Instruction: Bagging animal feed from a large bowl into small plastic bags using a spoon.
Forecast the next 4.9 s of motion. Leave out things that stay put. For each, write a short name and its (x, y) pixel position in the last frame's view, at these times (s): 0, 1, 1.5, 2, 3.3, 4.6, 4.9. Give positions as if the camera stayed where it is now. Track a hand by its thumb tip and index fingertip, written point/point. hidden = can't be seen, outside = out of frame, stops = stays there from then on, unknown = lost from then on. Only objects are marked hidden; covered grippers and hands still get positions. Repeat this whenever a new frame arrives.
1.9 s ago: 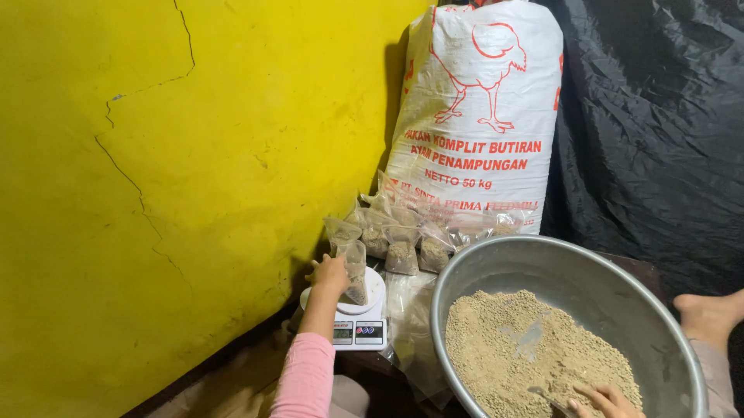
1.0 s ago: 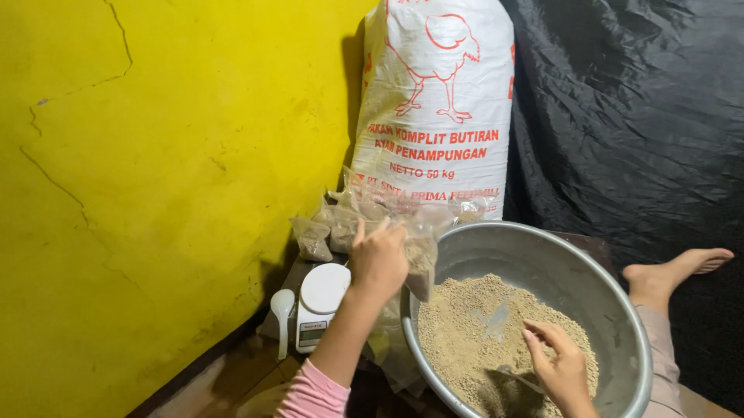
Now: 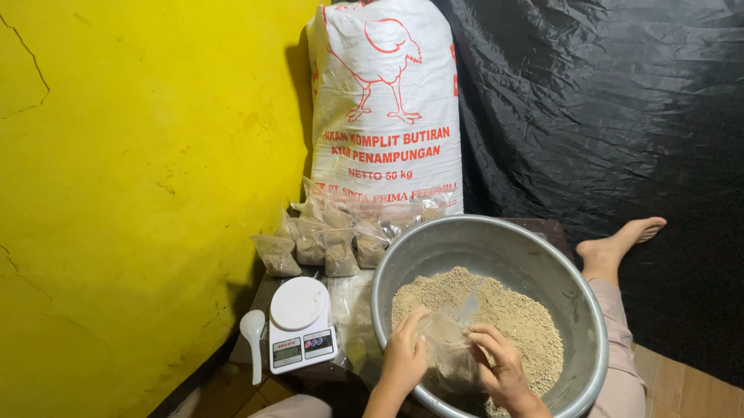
left hand: (421, 338)/(430, 310) (417, 333)/(421, 337) stops
right hand: (475, 351)/(464, 338) (484, 344)/(477, 331) (472, 356)/(471, 360) (481, 351)/(481, 358) (476, 352)/(478, 360) (470, 350)/(471, 359) (485, 353)/(479, 356)

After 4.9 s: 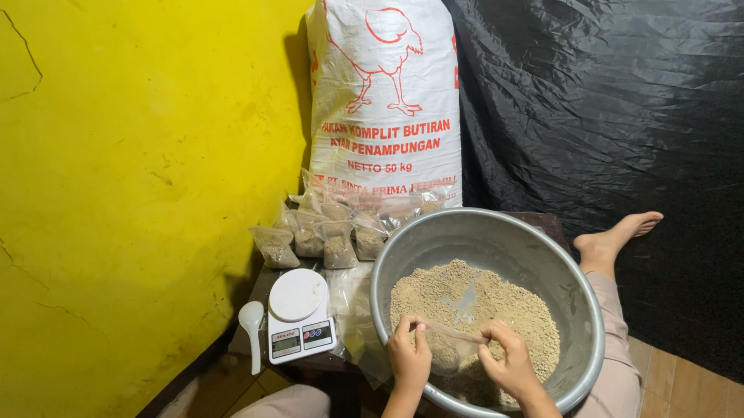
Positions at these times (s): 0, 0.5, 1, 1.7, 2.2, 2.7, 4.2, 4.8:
small clear bag filled with feed: (449, 349) (455, 349) (471, 352) (462, 354) (445, 350) stops
left hand: (420, 326)/(425, 327) (439, 336)/(438, 314) (469, 342)/(470, 346) (441, 336)/(453, 335) (429, 325)/(430, 327) (413, 318)/(416, 319) (420, 321)/(425, 325) (431, 326)/(431, 327)

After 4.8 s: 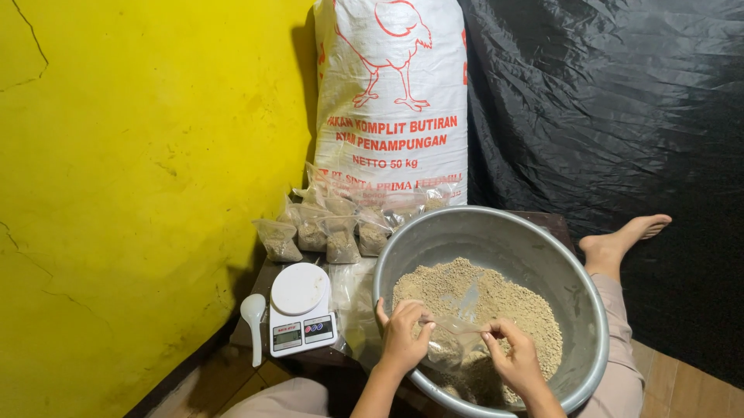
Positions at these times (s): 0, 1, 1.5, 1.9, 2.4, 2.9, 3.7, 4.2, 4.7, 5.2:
small clear bag filled with feed: (449, 345) (435, 348) (440, 348) (444, 347) (447, 351) (447, 349) (448, 352) (441, 349) (435, 352) (442, 351)
right hand: (483, 337)/(477, 338) (431, 334)/(437, 331) (447, 332)/(451, 333) (463, 331)/(464, 333) (481, 338)/(482, 341) (492, 345)/(487, 326) (448, 335)/(458, 343) (456, 335)/(457, 335) (433, 341)/(431, 335) (457, 343)/(461, 344)

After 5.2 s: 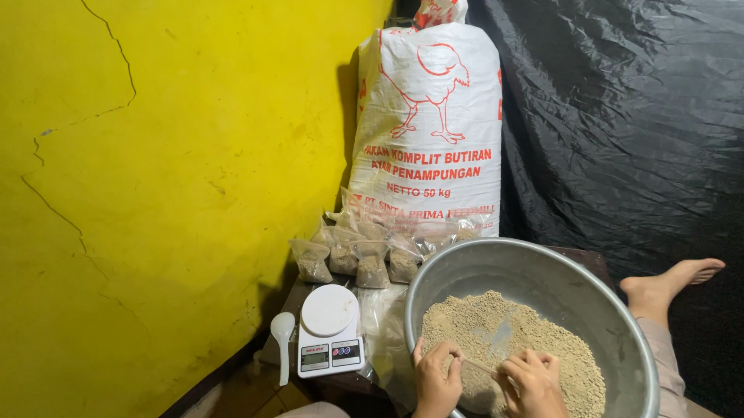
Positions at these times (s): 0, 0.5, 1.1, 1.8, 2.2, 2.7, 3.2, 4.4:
small clear bag filled with feed: (477, 385) (496, 402) (475, 413) (440, 282) (366, 138) (377, 194) (415, 254) (415, 254)
small clear zip bag: hidden hidden hidden hidden hidden hidden (381, 310) (473, 373)
left hand: (458, 355)/(462, 362) (458, 358)/(462, 363) (461, 355)/(462, 362) (440, 289)/(447, 307) (369, 259)/(366, 274) (376, 284)/(382, 272) (382, 321)/(378, 319) (451, 342)/(444, 348)
right hand: (492, 379)/(497, 380) (505, 387)/(530, 402) (496, 392)/(503, 378) (495, 293)/(486, 284) (504, 307)/(499, 299) (485, 323)/(486, 310) (494, 314)/(493, 304) (503, 304)/(478, 321)

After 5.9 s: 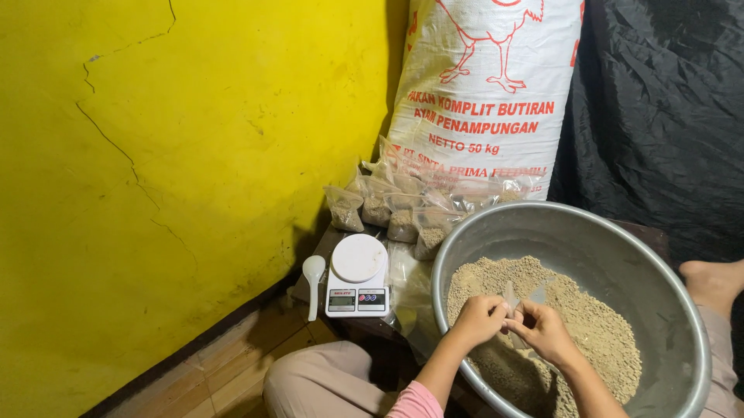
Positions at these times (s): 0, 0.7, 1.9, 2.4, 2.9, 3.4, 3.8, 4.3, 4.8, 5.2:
small clear zip bag: (509, 311) (511, 315) (515, 298) (514, 293) (490, 279) (492, 280) (490, 310) (495, 321) (492, 323) (493, 308)
metal spoon: (555, 370) (555, 370) (555, 370) (541, 352) (547, 292) (542, 307) (552, 295) (552, 286) (548, 284) (546, 302)
left hand: (502, 307)/(501, 324) (494, 308)/(492, 316) (504, 301)/(505, 313) (504, 298)/(503, 306) (488, 286)/(492, 297) (492, 292)/(488, 287) (491, 314)/(489, 304) (505, 318)/(505, 315) (496, 320)/(495, 319) (496, 315)/(498, 308)
right hand: (507, 323)/(521, 329) (527, 312)/(532, 318) (546, 356)/(563, 337) (540, 359)/(529, 351) (570, 274)/(565, 277) (544, 290)/(547, 303) (586, 279)/(577, 285) (585, 273)/(573, 278) (575, 272)/(562, 276) (555, 284)/(550, 290)

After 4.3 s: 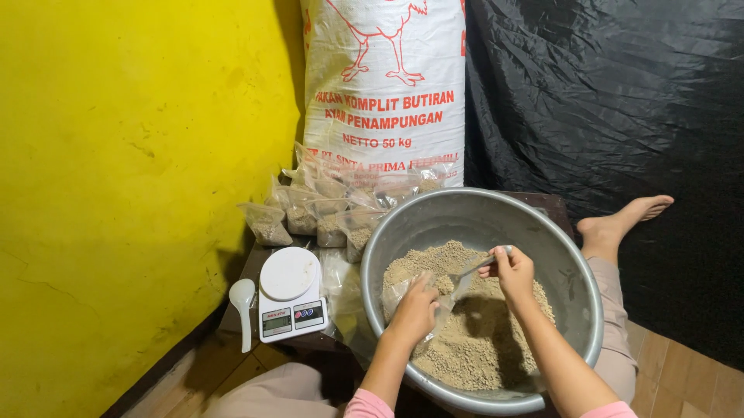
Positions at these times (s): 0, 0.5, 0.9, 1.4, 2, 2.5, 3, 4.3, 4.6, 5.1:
metal spoon: (470, 269) (462, 270) (469, 284) (476, 286) (471, 265) (483, 270) (473, 291) (480, 262) (482, 279) (473, 291)
left hand: (437, 307)/(436, 303) (431, 308)/(430, 308) (428, 305)/(429, 298) (428, 309)/(429, 304) (431, 312)/(433, 309) (430, 312)/(432, 309) (434, 311)/(434, 317) (436, 310)/(436, 314) (439, 311)/(437, 314) (441, 313)/(434, 320)
right hand: (501, 248)/(492, 254) (490, 250)/(481, 255) (479, 262)/(476, 268) (491, 262)/(487, 269) (511, 245)/(500, 249) (516, 243)/(505, 250) (480, 266)/(479, 279) (522, 243)/(509, 249) (498, 253)/(492, 265) (487, 266)/(481, 278)

